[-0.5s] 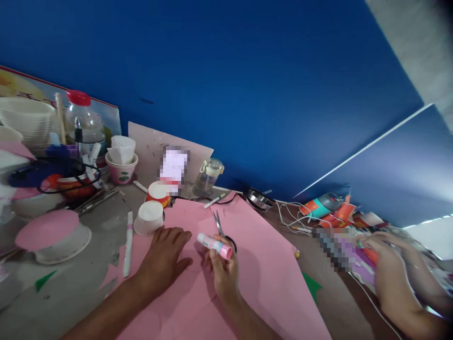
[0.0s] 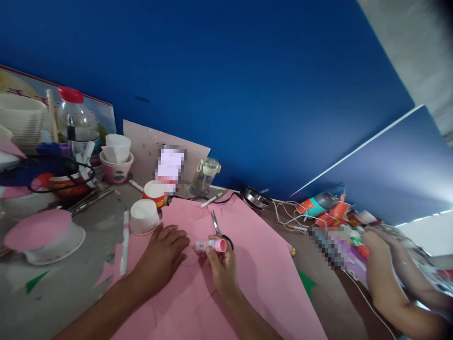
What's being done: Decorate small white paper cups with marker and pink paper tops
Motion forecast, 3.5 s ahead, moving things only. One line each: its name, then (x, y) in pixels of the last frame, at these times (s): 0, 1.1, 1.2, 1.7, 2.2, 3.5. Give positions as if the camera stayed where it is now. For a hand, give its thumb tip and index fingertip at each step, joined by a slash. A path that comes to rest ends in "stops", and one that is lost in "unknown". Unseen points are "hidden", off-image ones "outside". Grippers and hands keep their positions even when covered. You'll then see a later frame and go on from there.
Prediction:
pink and white glue stick: (211, 246) (203, 249) stops
right hand: (208, 245)/(207, 239) (200, 253)/(200, 239) (200, 254)/(199, 241) (203, 252)/(201, 246) (201, 257)/(196, 250) (202, 256)/(199, 245)

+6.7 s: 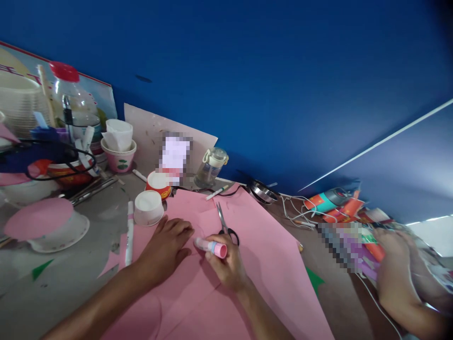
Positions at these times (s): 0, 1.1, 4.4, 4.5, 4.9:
pink and white glue stick: (210, 246) (217, 238) hidden (229, 223) (233, 219)

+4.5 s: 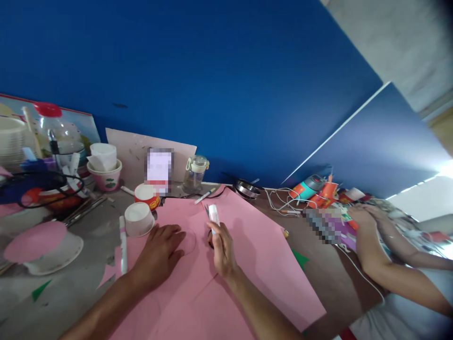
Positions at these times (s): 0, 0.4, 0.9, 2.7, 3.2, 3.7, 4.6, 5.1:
pink and white glue stick: (214, 221) (219, 217) (216, 199) (179, 184) stops
small white paper cup: (139, 219) (139, 219) (139, 219) (139, 219) (150, 211) (198, 213) (164, 218) (160, 216)
left hand: (178, 246)/(186, 235) (176, 244)/(184, 233) (177, 245)/(182, 233) (174, 239)/(185, 232) (179, 242)/(185, 234) (172, 230)/(177, 223) (169, 224)/(158, 207) (162, 223)/(150, 204)
right hand: (214, 235)/(207, 223) (219, 223)/(215, 221) (214, 204)/(213, 201) (146, 210)/(152, 192) (151, 212)/(164, 187) (205, 217)/(212, 202) (188, 232)/(189, 231) (190, 231)/(189, 230)

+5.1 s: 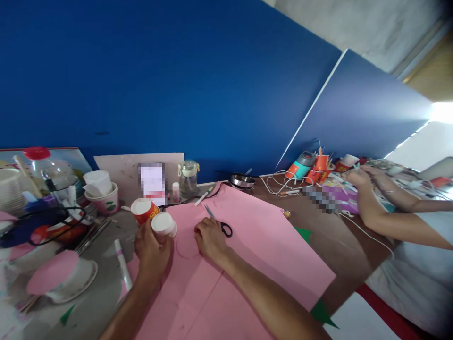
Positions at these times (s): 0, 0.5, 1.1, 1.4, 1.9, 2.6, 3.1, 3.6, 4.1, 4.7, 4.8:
small pink paper circle: (187, 245) (188, 245) (189, 244) (192, 244) (191, 245) (189, 244) (189, 240) (189, 235) (186, 233) stops
left hand: (167, 231)/(152, 217) (170, 233)/(154, 216) (181, 246)/(189, 236) (187, 245)/(192, 243) (183, 244)/(187, 238) (184, 248)/(187, 235) (185, 238)/(181, 249) (182, 235)/(177, 247) (184, 233)/(182, 233) (186, 234)/(182, 239) (185, 233)/(182, 239)

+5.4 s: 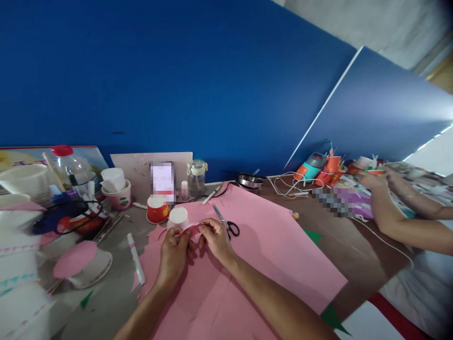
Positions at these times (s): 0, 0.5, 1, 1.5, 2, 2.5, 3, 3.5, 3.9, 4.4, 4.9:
small pink paper circle: (193, 231) (190, 229) (194, 229) (195, 231) (198, 236) (199, 237) (197, 239) (198, 239) (198, 239) (198, 239) (202, 227)
left hand: (192, 228)/(186, 233) (190, 227)/(191, 237) (194, 231)/(193, 236) (187, 237)/(188, 234) (186, 239)/(188, 231) (196, 230)/(192, 239) (195, 232)/(188, 243) (198, 234)/(189, 247) (198, 234)/(191, 246) (198, 234)/(195, 243) (200, 234)/(198, 231)
right hand: (197, 224)/(196, 226) (193, 230)/(195, 228) (198, 227)/(198, 232) (200, 228)/(200, 229) (205, 229)/(202, 218) (205, 233)/(203, 218) (202, 233)/(201, 217) (203, 232)/(201, 221) (203, 232)/(202, 222) (203, 232)/(202, 220) (207, 224)/(210, 215)

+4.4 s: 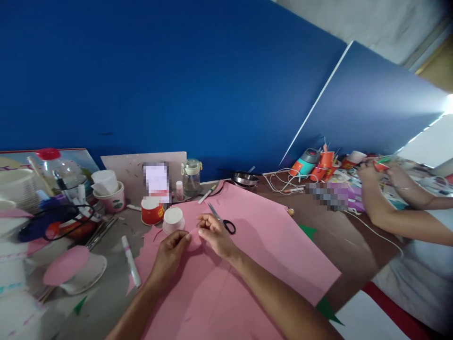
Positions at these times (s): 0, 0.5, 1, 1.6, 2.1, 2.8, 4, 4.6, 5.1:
small pink paper circle: (193, 239) (197, 227) (189, 232) (187, 234) (185, 233) (182, 232) (176, 233) stops
black-handled scissors: (222, 222) (222, 222) (222, 222) (218, 218) (218, 223) (210, 212) (196, 238) stops
left hand: (193, 234)/(190, 244) (194, 234)/(193, 231) (190, 232)/(189, 232) (184, 230)/(184, 226) (181, 230)/(180, 227) (176, 229)/(176, 225) (171, 227)/(174, 224) stops
right hand: (198, 231)/(197, 220) (202, 224)/(206, 215) (201, 225)/(199, 220) (218, 222)/(220, 220) (221, 229)/(223, 225) (208, 219)/(208, 211) (192, 252)/(193, 243) stops

